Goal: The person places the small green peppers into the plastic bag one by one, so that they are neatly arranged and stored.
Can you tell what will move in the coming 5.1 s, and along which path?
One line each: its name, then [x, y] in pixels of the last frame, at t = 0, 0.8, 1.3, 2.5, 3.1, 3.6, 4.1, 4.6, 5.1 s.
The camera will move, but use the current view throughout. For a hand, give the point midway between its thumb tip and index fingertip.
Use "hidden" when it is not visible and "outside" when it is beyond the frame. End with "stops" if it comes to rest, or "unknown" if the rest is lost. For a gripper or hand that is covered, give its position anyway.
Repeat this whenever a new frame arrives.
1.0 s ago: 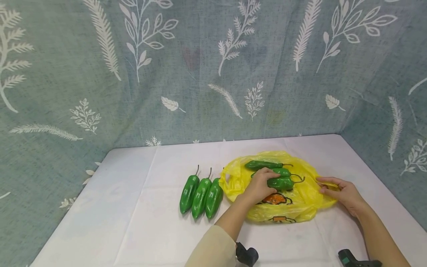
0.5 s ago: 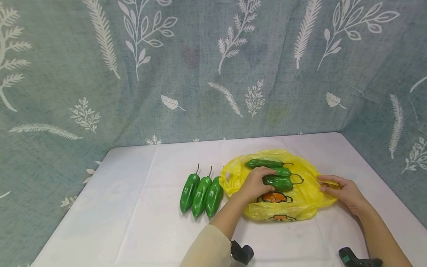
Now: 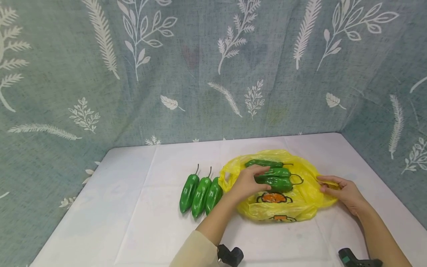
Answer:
small green pepper: [189, 193] [189, 193] [189, 193] [189, 193] [189, 192] [189, 192] [186, 188] [185, 186] [184, 183]
left hand: [263, 177] [249, 176] [233, 174] [185, 176] [182, 180] [182, 182] [181, 183] [179, 182] [180, 180]

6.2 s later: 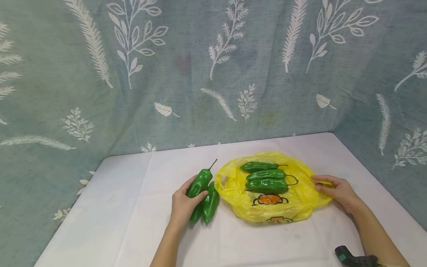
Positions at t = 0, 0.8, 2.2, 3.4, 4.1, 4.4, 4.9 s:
small green pepper: [198, 185] [228, 180] [271, 186] [272, 198] stops
left hand: [195, 183] [224, 176] [264, 184] [263, 189] [253, 181] [246, 178] [229, 176]

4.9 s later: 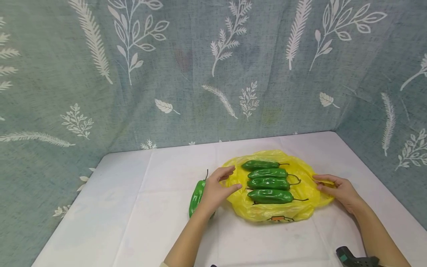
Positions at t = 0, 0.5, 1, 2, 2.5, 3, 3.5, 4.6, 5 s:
small green pepper: [197, 199] [197, 199] [197, 199] [198, 200] [195, 196] [193, 193] [191, 189] [205, 171] [218, 164]
left hand: [230, 175] [205, 172] [193, 178] [192, 186] [190, 188] [189, 188] [187, 183] [202, 166] [214, 160]

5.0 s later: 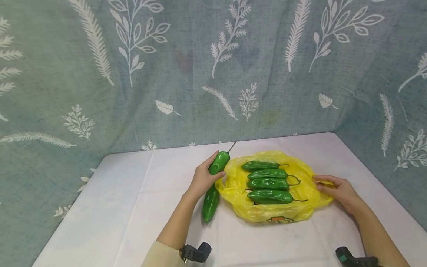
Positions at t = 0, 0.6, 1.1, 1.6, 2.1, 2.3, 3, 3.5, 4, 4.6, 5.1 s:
small green pepper: [218, 165] [231, 157] [246, 151] [263, 155] [268, 162] [269, 164] [268, 165] [267, 166] stops
left hand: [214, 161] [229, 154] [244, 151] [259, 156] [261, 162] [262, 163] [261, 163] [258, 158] [243, 151] [230, 151] [222, 161]

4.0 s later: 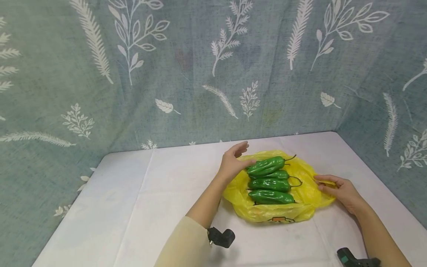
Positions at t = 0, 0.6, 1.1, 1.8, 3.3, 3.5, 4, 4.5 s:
small green pepper: [212, 200] [212, 200] [212, 200] [212, 200] [207, 193] [206, 190] [211, 188] [222, 180]
left hand: [243, 150] [231, 151] [223, 161] [209, 177] [202, 187] [200, 184] [208, 180] [217, 173]

